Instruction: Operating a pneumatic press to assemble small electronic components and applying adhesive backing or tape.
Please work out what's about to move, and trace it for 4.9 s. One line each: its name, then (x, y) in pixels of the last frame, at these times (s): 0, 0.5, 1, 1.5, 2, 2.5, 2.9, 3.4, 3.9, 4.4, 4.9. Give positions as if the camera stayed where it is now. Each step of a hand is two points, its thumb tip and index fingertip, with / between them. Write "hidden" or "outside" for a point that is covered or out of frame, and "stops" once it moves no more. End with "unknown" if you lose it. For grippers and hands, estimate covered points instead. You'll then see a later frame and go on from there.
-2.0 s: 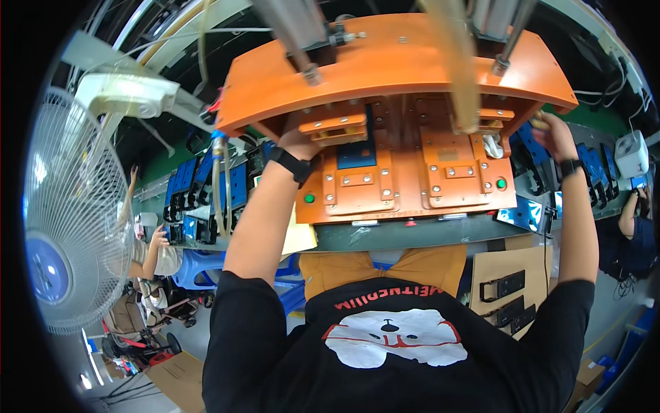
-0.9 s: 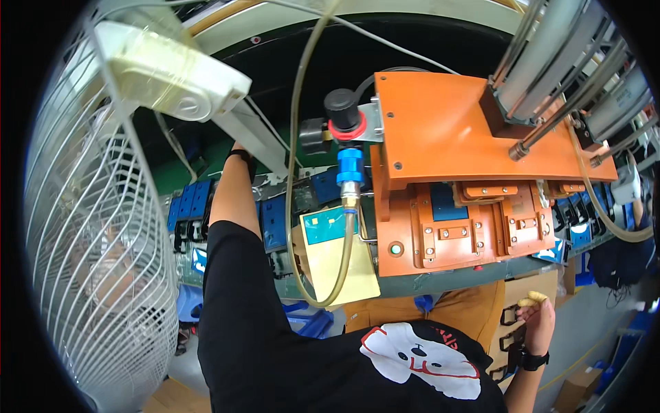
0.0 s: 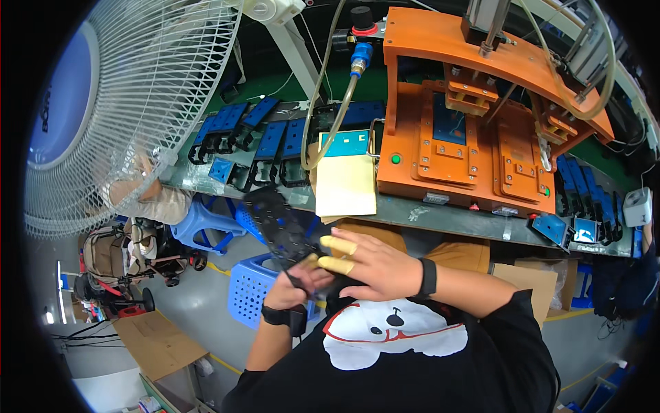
black plastic housing with loop handle: (280, 233) (414, 231) (449, 129) (456, 140) stops
yellow backing sheet: (345, 181) (345, 181) (345, 181) (345, 181) (345, 181) (337, 166) (351, 220) (411, 227) (459, 333) (470, 321) hidden
blue adhesive film: (344, 144) (344, 144) (344, 144) (344, 144) (344, 144) (345, 140) (342, 198) (395, 203) (442, 234) (447, 237) (427, 224)
left hand: (303, 293)/(320, 256) (382, 295)/(412, 267) (393, 269)/(411, 242) (397, 201)/(404, 176) (374, 213)/(367, 183) (331, 197)/(330, 193) (375, 272)/(372, 241) (372, 214)/(376, 205) (420, 213)/(427, 208) (421, 220)/(428, 209) (406, 214)/(416, 200)
right hand: (346, 294)/(327, 260) (433, 302)/(435, 293) (460, 174)/(459, 167) (451, 191)/(467, 171) (419, 254)/(423, 252) (401, 247)/(402, 242) (366, 218)/(362, 214) (420, 242)/(421, 236) (449, 343)/(446, 347) (473, 332)/(467, 339) (459, 181)/(457, 166)

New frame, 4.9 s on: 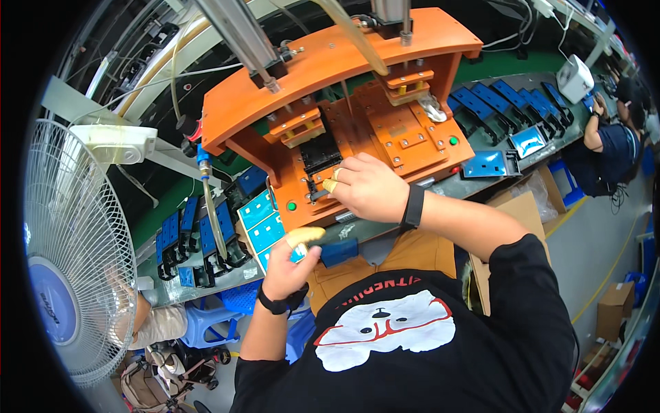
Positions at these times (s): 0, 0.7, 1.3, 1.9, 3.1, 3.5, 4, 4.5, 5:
black plastic housing with loop handle: (322, 160) (504, 117) hidden hidden hidden hidden hidden hidden hidden
black plastic housing with loop handle: hidden hidden hidden hidden (483, 182) (357, 182) (321, 166) (312, 171) (312, 171)
blue adhesive film: (334, 251) (313, 164) (315, 160) (316, 151) (316, 151) (316, 151) hidden hidden hidden
left hand: (318, 250)/(319, 234) (293, 142)/(293, 131) (290, 138)/(290, 125) (309, 210)/(294, 177) (387, 263)/(382, 223) (369, 246)/(365, 211) (325, 204)/(322, 160) (310, 231)/(294, 204) (310, 254)/(291, 239)
right hand: (344, 197)/(333, 186) (537, 144)/(530, 140) (450, 70)/(449, 72) (458, 70)/(465, 64) (502, 237)/(476, 211) (395, 220)/(362, 215) (399, 222)/(386, 219) (398, 235)/(391, 230) (342, 255)/(339, 251)

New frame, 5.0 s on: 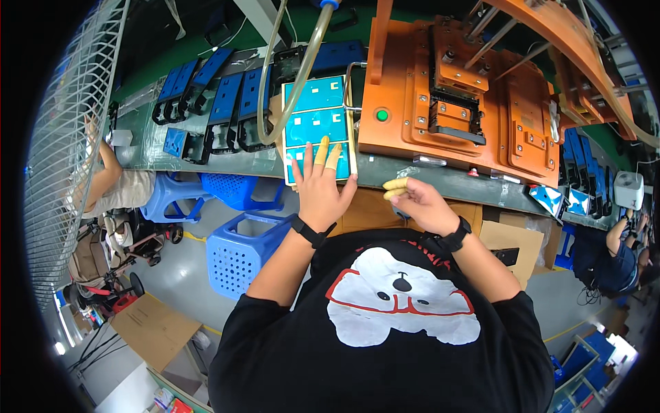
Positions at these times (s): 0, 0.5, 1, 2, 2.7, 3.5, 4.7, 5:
black plastic housing with loop handle: (455, 108) (455, 108) (455, 108) (477, 95) (567, 138) hidden hidden hidden
black plastic housing with loop handle: hidden hidden hidden hidden hidden hidden (490, 182) (460, 123)
blue adhesive film: (318, 163) (318, 163) (318, 163) (393, 207) (436, 80) (452, 83) (452, 83) hidden
left hand: (352, 176)/(339, 148) (355, 180)/(341, 153) (352, 180)/(344, 157) (352, 171)/(354, 165) (405, 15)/(412, 14) (422, 59)/(421, 42) (440, 269)/(479, 225) (438, 190)/(466, 140)
right hand: (393, 199)/(388, 190) (369, 189)/(362, 173) (369, 189)/(363, 170) (483, 138)/(489, 129) (588, 159)/(580, 152) (554, 77)/(570, 82) (494, 258)/(473, 216) (487, 174)/(446, 157)

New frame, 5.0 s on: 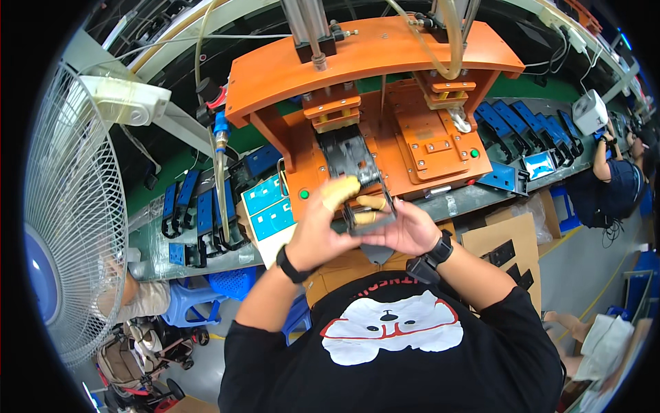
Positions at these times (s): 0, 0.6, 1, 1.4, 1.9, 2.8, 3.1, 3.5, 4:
black plastic housing with loop handle: (355, 173) (346, 156) (347, 160) (347, 160) (347, 160) (401, 164) (517, 130) (469, 111) (490, 117)
blue adhesive film: (272, 219) (272, 219) (272, 219) (272, 219) (268, 218) (351, 189) (351, 156) (327, 144) (338, 139)
left hand: (361, 231)/(358, 185) (348, 202)/(343, 155) (319, 219)/(307, 193) (301, 226)/(282, 210) (266, 217)/(263, 216) (321, 190)/(321, 174) (320, 136)/(320, 127) (298, 127)/(294, 115) (318, 120)/(314, 107)
right hand: (398, 200)/(362, 203) (427, 234)/(412, 225) (408, 243)/(399, 231) (349, 274)/(336, 260) (327, 270)/(308, 256) (458, 173)/(455, 155) (554, 170)/(547, 166) (477, 88)/(473, 88) (502, 110)/(497, 110)

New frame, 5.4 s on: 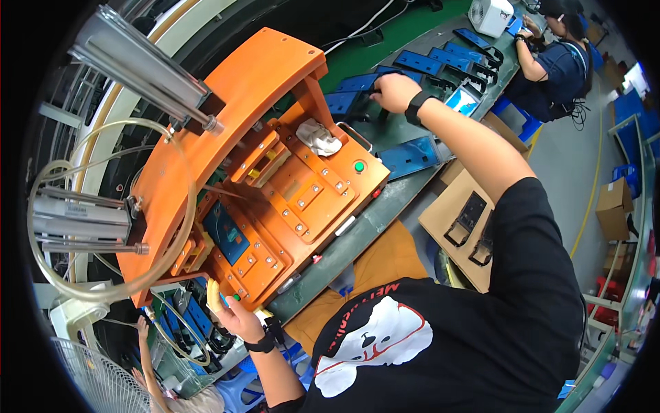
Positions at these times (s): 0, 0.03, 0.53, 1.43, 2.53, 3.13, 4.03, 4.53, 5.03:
black plastic housing with loop handle: (363, 84) (366, 80) (321, 62) (326, 71) hidden hidden hidden hidden hidden
black plastic housing with loop handle: hidden hidden hidden hidden (475, 223) (468, 219) (470, 217) (469, 218) (478, 205)
blue-faced plastic housing: (410, 158) (410, 158) (410, 158) (410, 158) (443, 218) (433, 216) (430, 218) (473, 230) (423, 110)
left hand: (229, 296)/(215, 283) (228, 297)/(215, 284) (228, 301)/(217, 290) (229, 314)/(214, 302) (436, 207)/(418, 186) (417, 195)/(407, 196) (418, 200)/(417, 199) (458, 215)/(467, 208) (455, 129)/(456, 123)
right hand: (376, 98)/(382, 93) (376, 93)/(382, 90) (332, 72)/(339, 68) (349, 42)/(359, 35) (474, 245)/(477, 232) (467, 240)/(468, 230) (469, 234)/(474, 228) (464, 234)/(473, 231) (477, 226)/(482, 218)

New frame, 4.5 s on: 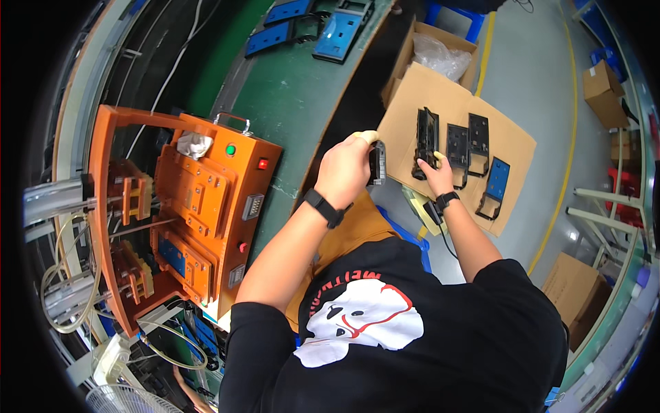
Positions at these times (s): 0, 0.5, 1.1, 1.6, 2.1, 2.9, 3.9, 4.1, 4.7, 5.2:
black plastic housing with loop handle: (426, 141) (421, 126) (403, 105) (329, 83) (190, 297) (160, 310) (166, 326) stops
blue-faced plastic housing: (376, 163) (238, 73) (199, 92) (174, 101) hidden hidden hidden hidden hidden hidden
yellow backing sheet: (232, 318) (232, 318) (232, 318) (232, 318) (232, 318) (232, 318) (232, 318) (232, 318) (225, 327) (249, 345)
blue adhesive film: hidden hidden hidden (203, 315) (203, 315) (203, 315) (203, 315) (203, 315) (204, 317) (221, 350)
left hand: (368, 149)/(376, 138) (301, 63)/(301, 56) (223, 70)/(225, 72) (255, 67)/(262, 62) (284, 306)/(239, 288) (208, 288)/(180, 273) (245, 312)/(222, 311) (261, 312)/(245, 310) (234, 338)/(233, 335) (245, 346)/(230, 347)
right hand: (421, 161)/(434, 154) (423, 149)/(430, 138) (418, 151)/(415, 132) (395, 138)/(366, 112) (271, 267)/(251, 264) (265, 269)/(261, 264) (266, 293)/(263, 287) (267, 295)/(265, 289) (248, 323)/(248, 322) (241, 340)/(239, 337)

